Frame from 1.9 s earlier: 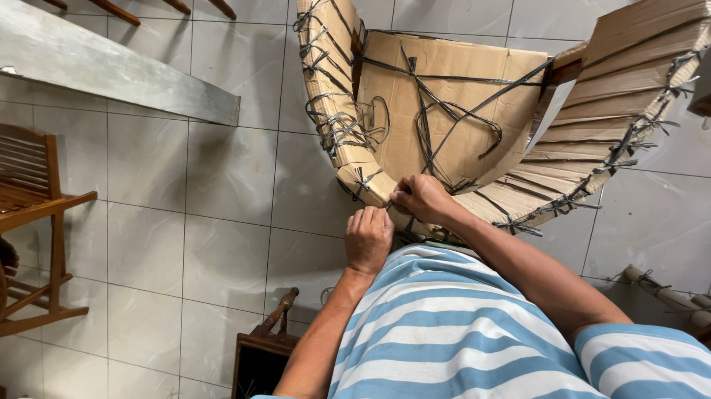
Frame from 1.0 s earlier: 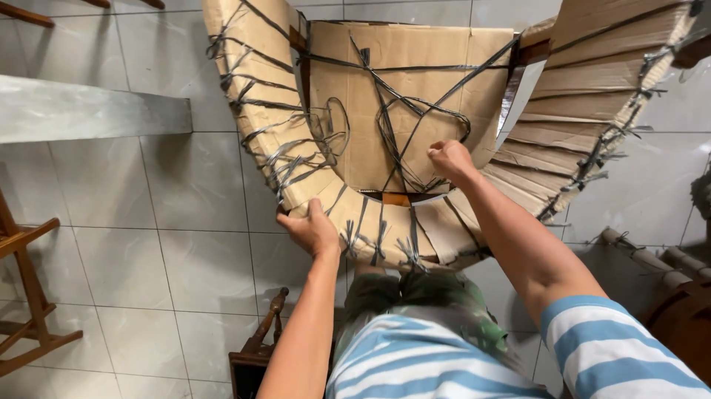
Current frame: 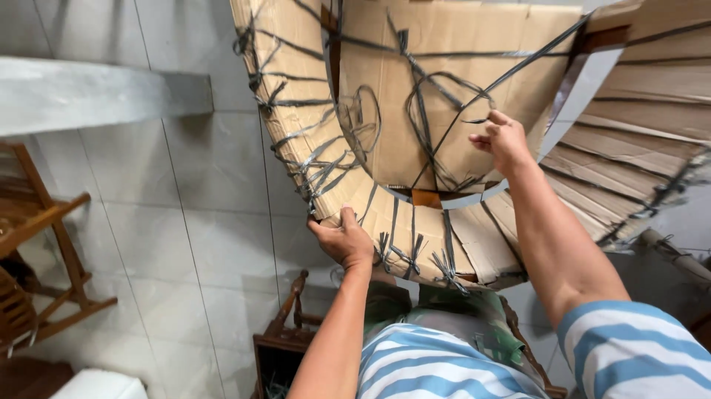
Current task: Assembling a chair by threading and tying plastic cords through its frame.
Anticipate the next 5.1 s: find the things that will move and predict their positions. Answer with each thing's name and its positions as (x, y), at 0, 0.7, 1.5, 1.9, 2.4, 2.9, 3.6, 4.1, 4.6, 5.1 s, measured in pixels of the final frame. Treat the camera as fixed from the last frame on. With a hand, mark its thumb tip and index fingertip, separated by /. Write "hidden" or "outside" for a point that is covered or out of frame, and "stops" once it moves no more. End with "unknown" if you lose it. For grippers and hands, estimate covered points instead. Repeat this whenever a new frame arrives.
dark gray plastic cord: (442, 94) (446, 283) (449, 279) (432, 285) (401, 245) (416, 169) (430, 146) (379, 180) (380, 240) (371, 252)
left hand: (344, 204)/(320, 208) (434, 297)/(433, 255) (438, 308)/(442, 306) (414, 314)/(408, 311) (377, 274)/(370, 273) (360, 227)/(359, 226) (391, 203)/(389, 198) (310, 261)/(315, 265) (362, 260)/(362, 249) (375, 261)/(372, 256)
right hand: (487, 127)/(485, 111) (468, 324)/(440, 263) (510, 321)/(501, 265) (440, 311)/(439, 302) (417, 245)/(419, 240) (434, 156)/(437, 154) (415, 163)/(416, 166) (430, 149)/(432, 152) (397, 232)/(405, 228) (375, 255)/(351, 246)

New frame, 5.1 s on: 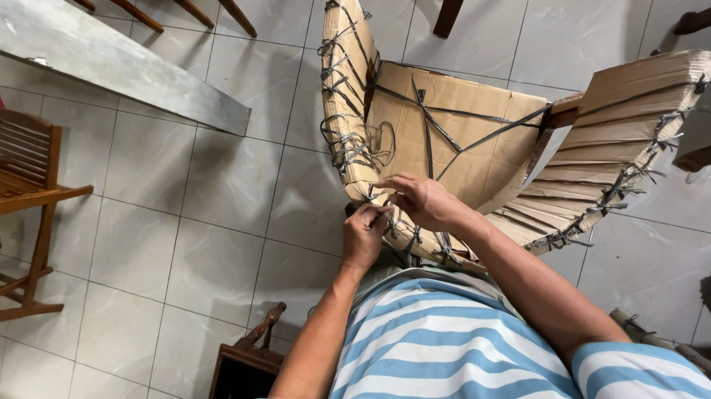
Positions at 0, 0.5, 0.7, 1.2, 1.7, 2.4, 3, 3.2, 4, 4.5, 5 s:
dark gray plastic cord: (388, 206) (381, 209) (376, 213) (372, 209) (385, 207) (395, 205) (383, 208) stops
left hand: (391, 212)/(388, 209) (378, 205)/(378, 213) (371, 200)/(377, 214) (359, 202)/(362, 208) (376, 216)/(383, 230) (385, 204)/(389, 205) (389, 210)/(385, 210) (384, 205)/(381, 207) (383, 214)/(369, 202) (379, 213)/(367, 201) (379, 215)/(376, 208)
right hand: (395, 199)/(379, 187) (393, 214)/(388, 200) (390, 223)/(378, 212) (384, 212)/(383, 209) (394, 191)/(396, 192) (405, 199)/(410, 197) (389, 204)/(382, 200) (390, 202)/(386, 201) (384, 207)/(380, 203) (383, 220)/(381, 209) (388, 207)/(385, 206)

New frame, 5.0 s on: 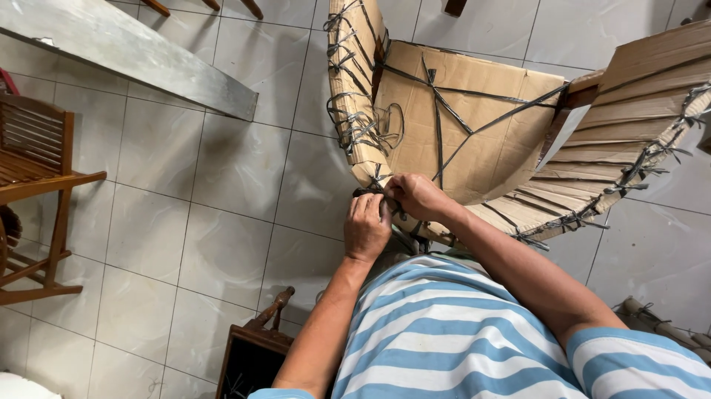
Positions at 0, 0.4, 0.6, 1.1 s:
left hand: (384, 202)/(382, 195) (386, 202)/(382, 197) (383, 202)/(381, 202) (375, 207)/(371, 206)
right hand: (394, 193)/(391, 193) (392, 194)/(390, 193) (391, 195)/(390, 193) (409, 176)/(406, 174)

